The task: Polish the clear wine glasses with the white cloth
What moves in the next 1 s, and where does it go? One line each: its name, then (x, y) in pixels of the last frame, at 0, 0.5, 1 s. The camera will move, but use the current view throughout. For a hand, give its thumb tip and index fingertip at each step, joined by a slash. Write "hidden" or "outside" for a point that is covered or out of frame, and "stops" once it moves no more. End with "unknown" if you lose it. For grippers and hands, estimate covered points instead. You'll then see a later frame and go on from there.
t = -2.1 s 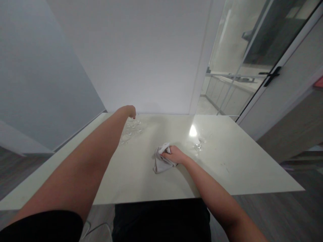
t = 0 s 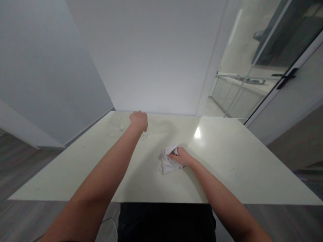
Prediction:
white cloth: (170, 159) (172, 158) (175, 149)
left hand: (147, 130)/(145, 117) (176, 139)/(174, 145) (176, 141)/(176, 137)
right hand: (169, 156)/(171, 157) (176, 143)/(170, 147) (182, 140)/(174, 142)

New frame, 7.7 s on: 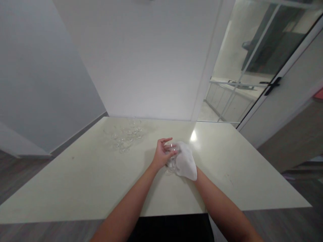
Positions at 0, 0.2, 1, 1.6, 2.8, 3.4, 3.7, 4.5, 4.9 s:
white cloth: hidden (185, 156) (189, 146) (186, 149) stops
clear wine glass: (172, 151) (174, 150) (180, 144) (178, 148) (180, 149) (177, 151) stops
left hand: (176, 151)/(168, 141) (178, 152)/(173, 142) (175, 154)/(176, 149) (178, 156)/(177, 153) (178, 155)/(178, 157) (179, 156)/(176, 156) (177, 154)/(175, 155) (179, 155)/(177, 158) (181, 156)/(177, 155)

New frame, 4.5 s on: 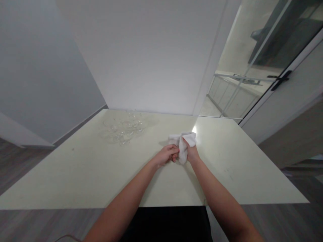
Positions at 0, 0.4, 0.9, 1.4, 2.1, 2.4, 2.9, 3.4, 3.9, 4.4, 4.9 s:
left hand: (179, 150)/(177, 152) (180, 150)/(177, 149) (179, 149)/(176, 149) (176, 144)/(176, 152) (178, 148)/(175, 145) (177, 145)/(178, 152) (178, 145)/(177, 149) (180, 148)/(180, 151) stops
right hand: (183, 138)/(183, 139) (185, 136)/(182, 138) (182, 138)/(181, 139) (181, 139)/(179, 142) (180, 140)/(180, 139) (180, 142)/(179, 141) (179, 141)/(177, 145) (180, 142)/(179, 145) (180, 142)/(178, 143) (181, 142)/(180, 142) (180, 141)/(180, 141)

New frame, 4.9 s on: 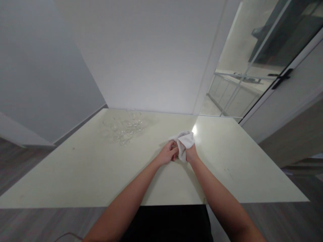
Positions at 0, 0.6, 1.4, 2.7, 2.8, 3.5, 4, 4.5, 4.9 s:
white cloth: (184, 143) (183, 143) (184, 141) (183, 139) (183, 139) (183, 153) (183, 149) (182, 151) (181, 153)
clear wine glass: (176, 146) (176, 147) (177, 143) (170, 140) (170, 140) (174, 148) (175, 144) (180, 147) (179, 147)
left hand: (180, 148)/(178, 149) (179, 147)/(177, 154) (177, 150)/(171, 146) (172, 143)/(166, 140) (171, 143)/(165, 140) (174, 155)/(171, 149) (172, 146)/(170, 140) (173, 147)/(177, 139) (176, 152)/(177, 140)
right hand: (180, 140)/(180, 140) (180, 143)/(181, 142) (188, 136)/(186, 135) (184, 145)/(182, 138) (183, 144)/(182, 138) (178, 150)/(177, 148) (184, 140)/(180, 142) (178, 147)/(176, 147) (178, 151)/(177, 147)

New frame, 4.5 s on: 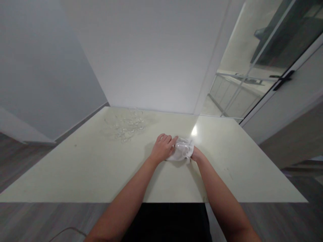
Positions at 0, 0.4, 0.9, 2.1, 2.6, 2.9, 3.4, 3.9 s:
clear wine glass: (181, 146) (179, 146) (178, 144) (173, 147) (172, 152) (172, 149) (173, 147) (172, 150)
left hand: (174, 146)/(178, 138) (176, 151)/(178, 139) (178, 151)/(177, 138) (179, 150)/(174, 142) (176, 146)/(171, 151) (179, 151)/(174, 143) (178, 150)/(173, 143) (179, 149)/(172, 148)

